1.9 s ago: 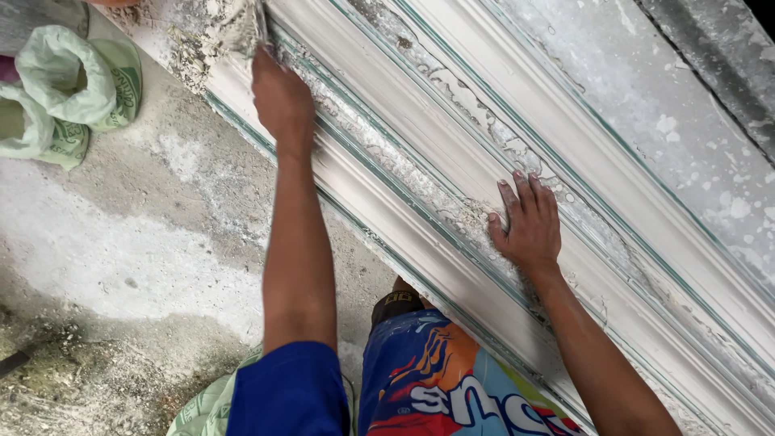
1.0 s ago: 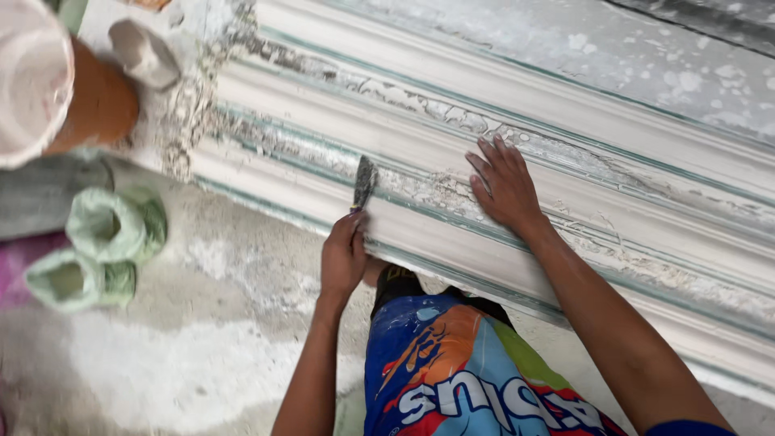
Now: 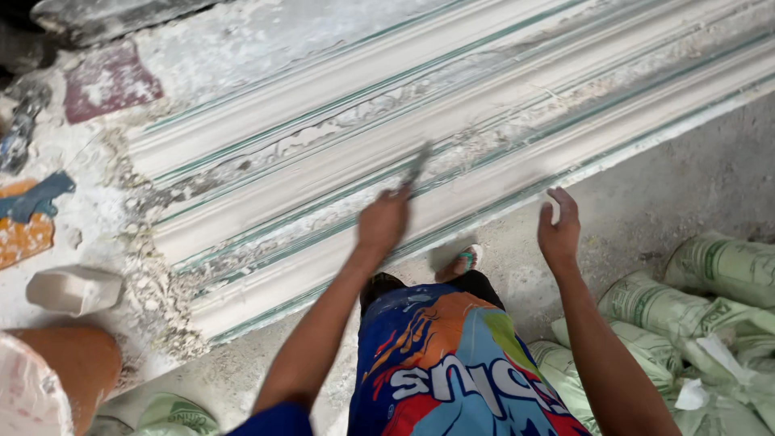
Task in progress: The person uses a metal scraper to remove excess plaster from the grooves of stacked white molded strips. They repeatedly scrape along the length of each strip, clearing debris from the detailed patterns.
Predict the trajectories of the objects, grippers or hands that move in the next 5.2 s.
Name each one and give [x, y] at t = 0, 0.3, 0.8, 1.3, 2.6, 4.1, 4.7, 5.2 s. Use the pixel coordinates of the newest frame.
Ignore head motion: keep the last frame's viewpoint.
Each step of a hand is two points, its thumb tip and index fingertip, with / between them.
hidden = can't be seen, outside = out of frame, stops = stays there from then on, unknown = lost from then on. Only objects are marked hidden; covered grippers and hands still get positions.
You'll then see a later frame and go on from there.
metal scraper with purple handle: [409, 178] [470, 150] [528, 120] [707, 36] outside outside outside outside
left hand: [403, 207]/[410, 193] [469, 175]/[469, 161] [522, 148]/[520, 132] [702, 58]/[691, 60] outside outside outside outside
right hand: [548, 204]/[549, 190] [590, 195]/[592, 180] [695, 142]/[690, 125] [773, 92]/[763, 81] outside outside outside outside

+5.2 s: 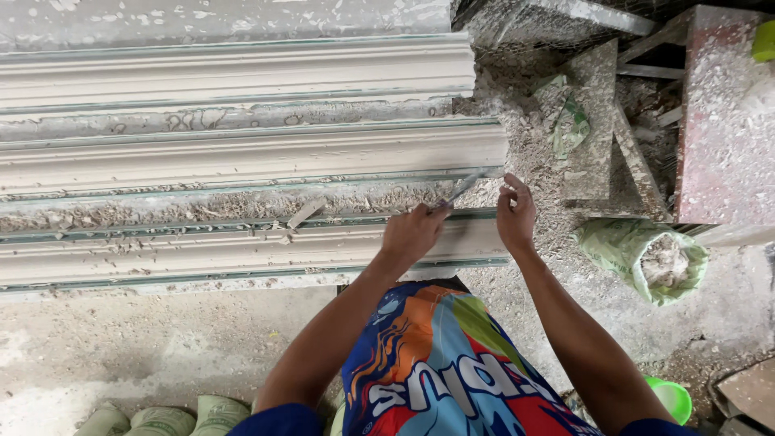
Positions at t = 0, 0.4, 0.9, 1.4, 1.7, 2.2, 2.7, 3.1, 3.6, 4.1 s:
metal scraper with purple handle: [453, 197] [485, 194] [452, 206] [457, 203] [478, 195] [383, 257] [175, 326] [23, 412] outside outside
left hand: [438, 220]/[445, 210] [476, 215]/[483, 205] [439, 229]/[446, 223] [442, 221]/[450, 218] [462, 213]/[467, 212] [376, 278]/[372, 249] [194, 344]/[172, 333] [36, 432]/[36, 414] outside outside
right hand: [506, 196]/[508, 177] [511, 196]/[515, 177] [508, 197]/[509, 179] [511, 195]/[510, 180] [512, 195]/[513, 180] [503, 196]/[501, 185] [329, 248]/[328, 243] [122, 313]/[124, 301] outside outside

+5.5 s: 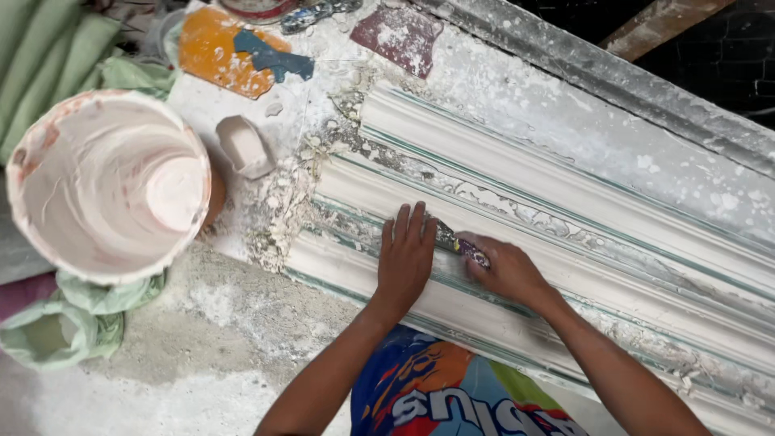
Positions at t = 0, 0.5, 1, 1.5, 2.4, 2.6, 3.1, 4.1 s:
metal scraper with purple handle: [457, 243] [491, 204] [405, 162] [359, 149] [411, 181] [421, 178] [435, 187] [633, 266]
left hand: [426, 239]/[433, 221] [463, 209]/[463, 207] [376, 173]/[377, 172] [323, 152]/[329, 152] [404, 186]/[409, 178] [409, 174]/[419, 172] [424, 184]/[432, 180] [621, 260]/[620, 263]
right hand: [465, 262]/[461, 236] [503, 219]/[498, 203] [417, 168]/[410, 159] [366, 157]/[355, 146] [559, 293]/[577, 278] [554, 295]/[575, 279] [552, 299]/[578, 281] [558, 300]/[584, 286]

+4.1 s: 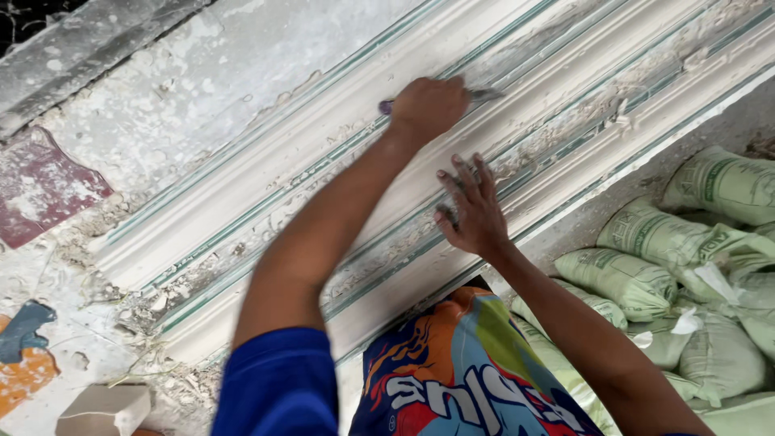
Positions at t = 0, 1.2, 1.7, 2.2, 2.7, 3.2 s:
metal scraper with purple handle: [464, 97] [539, 41] outside outside outside outside
left hand: [449, 106]/[453, 105] [530, 55]/[530, 37] outside outside outside outside
right hand: [436, 211]/[441, 175] [709, 17]/outside [756, 19]/outside outside outside outside

